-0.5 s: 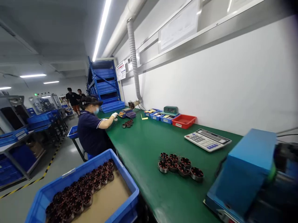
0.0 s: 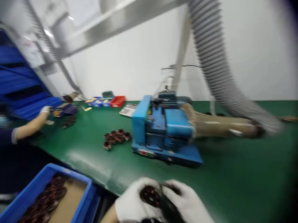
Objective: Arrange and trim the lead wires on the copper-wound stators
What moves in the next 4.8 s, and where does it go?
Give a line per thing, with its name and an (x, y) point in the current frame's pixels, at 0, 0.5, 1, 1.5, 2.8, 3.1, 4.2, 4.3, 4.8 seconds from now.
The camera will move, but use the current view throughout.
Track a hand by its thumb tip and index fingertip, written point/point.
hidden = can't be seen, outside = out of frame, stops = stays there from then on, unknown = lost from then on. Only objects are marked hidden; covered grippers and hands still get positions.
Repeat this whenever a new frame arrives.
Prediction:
copper-wound stator: (151, 197) (155, 190) (157, 188) (158, 192) hidden (155, 192) (159, 190) (160, 193) (155, 193)
left hand: (164, 217)/(163, 196) (157, 199)/(159, 185) (159, 207)/(148, 174) (164, 211)/(157, 175) unknown
right hand: (167, 189)/(164, 194) (173, 195)/(167, 195) (162, 193)/(164, 180) (159, 196)/(161, 184) (174, 181)/(173, 184) (166, 203)/(159, 189) (172, 188)/(173, 200) (171, 188)/(176, 202) (169, 185)/(173, 198)

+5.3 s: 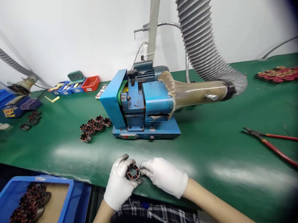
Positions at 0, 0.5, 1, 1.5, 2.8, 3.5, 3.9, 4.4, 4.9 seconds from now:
left hand: (135, 178)/(133, 163) (137, 179)/(131, 159) (137, 181)/(134, 165) (137, 183)/(134, 165) (130, 184)/(127, 171) unknown
right hand: (144, 173)/(146, 177) (139, 169)/(137, 164) (145, 171)/(142, 171) (149, 158)/(147, 161) (143, 169)/(147, 180) (144, 173)/(148, 184) (145, 169)/(146, 177) (150, 171)/(149, 175) (142, 178)/(132, 170)

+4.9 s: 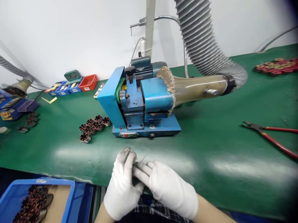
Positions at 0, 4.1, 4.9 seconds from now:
copper-wound stator: (136, 177) (143, 172) hidden
red-handled cutting pliers: (265, 132) hidden (181, 198)
left hand: (136, 178)/(132, 154) (131, 178)/(150, 169) (154, 176)/(155, 182)

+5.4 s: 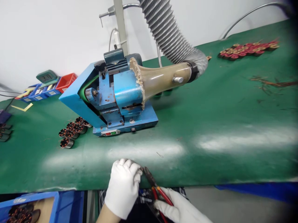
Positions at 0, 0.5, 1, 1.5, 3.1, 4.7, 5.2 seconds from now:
copper-wound stator: hidden hidden hidden hidden (130, 167) (174, 91) (174, 91)
red-handled cutting pliers: (156, 190) (154, 188) (154, 187) (149, 179) (209, 118) stops
left hand: (135, 172)/(140, 172) (135, 170)/(140, 169) (134, 171)/(140, 170) (127, 164)/(131, 163) (110, 146)/(112, 143) unknown
right hand: (153, 201)/(147, 190) (152, 196)/(146, 189) (151, 197)/(149, 193) (143, 192)/(141, 190) (130, 175)/(131, 170) (164, 118)/(160, 113) unknown

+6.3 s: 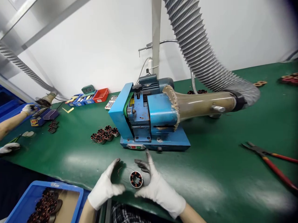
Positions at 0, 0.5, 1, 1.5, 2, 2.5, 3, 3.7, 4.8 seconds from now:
copper-wound stator: (136, 180) (138, 180) (138, 178) (139, 182) (139, 183) (147, 183) (147, 183) (139, 182) (144, 187)
left hand: (123, 183)/(121, 161) (143, 186)/(134, 166) unknown
right hand: (137, 186)/(148, 149) (146, 154)/(144, 153) (143, 182)/(140, 184) (159, 172)/(158, 177) (167, 172)/(160, 171) unknown

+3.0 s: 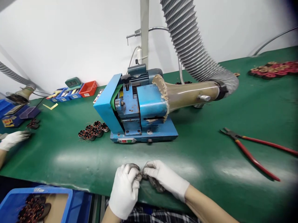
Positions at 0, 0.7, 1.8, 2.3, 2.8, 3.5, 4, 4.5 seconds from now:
copper-wound stator: (138, 176) (130, 176) (136, 182) (132, 190) (130, 174) (139, 177) (139, 179) (138, 180)
left hand: (135, 179)/(140, 176) (135, 185)/(130, 163) (140, 188)/(134, 167) (138, 197)/(139, 185) (135, 185)/(133, 168) (138, 192)/(130, 164) (144, 188)/(135, 163) (144, 188)/(139, 173)
right hand: (145, 165)/(147, 172) (140, 173)/(136, 170) (145, 175)/(144, 179) (144, 173)/(144, 179) (144, 172)/(141, 175) (139, 189)/(134, 171) (153, 149)/(152, 147) (145, 155)/(143, 151)

